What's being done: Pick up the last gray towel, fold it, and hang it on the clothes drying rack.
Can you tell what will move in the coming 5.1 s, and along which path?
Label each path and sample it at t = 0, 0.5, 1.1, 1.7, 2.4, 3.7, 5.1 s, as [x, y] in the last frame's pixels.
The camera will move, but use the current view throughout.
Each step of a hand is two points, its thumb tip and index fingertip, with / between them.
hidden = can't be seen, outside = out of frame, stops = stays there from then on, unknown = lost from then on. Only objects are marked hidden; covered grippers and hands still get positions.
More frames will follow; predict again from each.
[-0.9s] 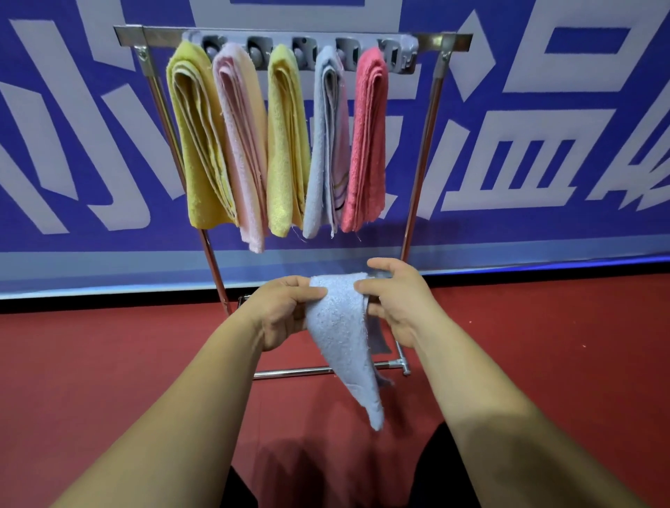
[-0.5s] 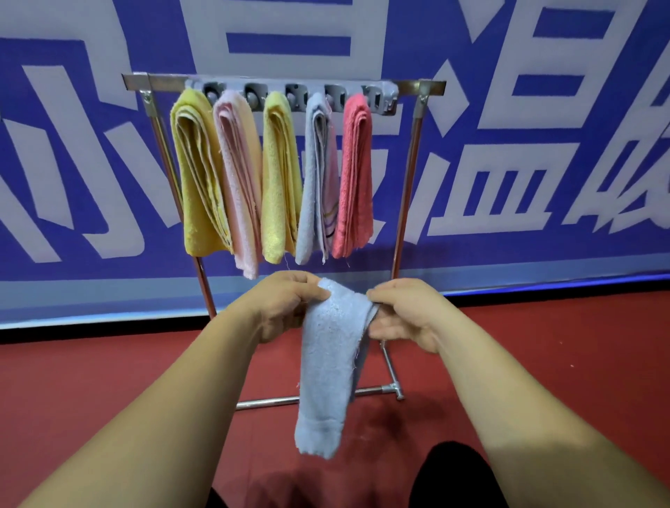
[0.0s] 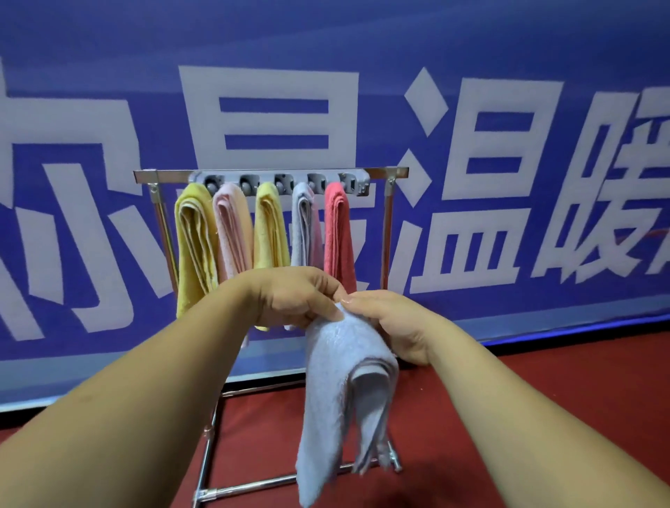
light gray-blue towel: [343, 382] [350, 366] [377, 339] [386, 273] [374, 209] [374, 246] [371, 248]
left hand: [341, 321]/[348, 319] [345, 295]/[354, 289] [342, 290]/[348, 296] [369, 237]/[372, 239] [351, 171]/[357, 173] [367, 192]/[371, 189] [358, 198]/[358, 190]
right hand: [341, 304]/[331, 315] [356, 287]/[373, 298] [381, 261]/[373, 275] [410, 210]/[402, 203] [391, 176]/[384, 172] [378, 208]/[374, 209] [378, 206]/[362, 181]

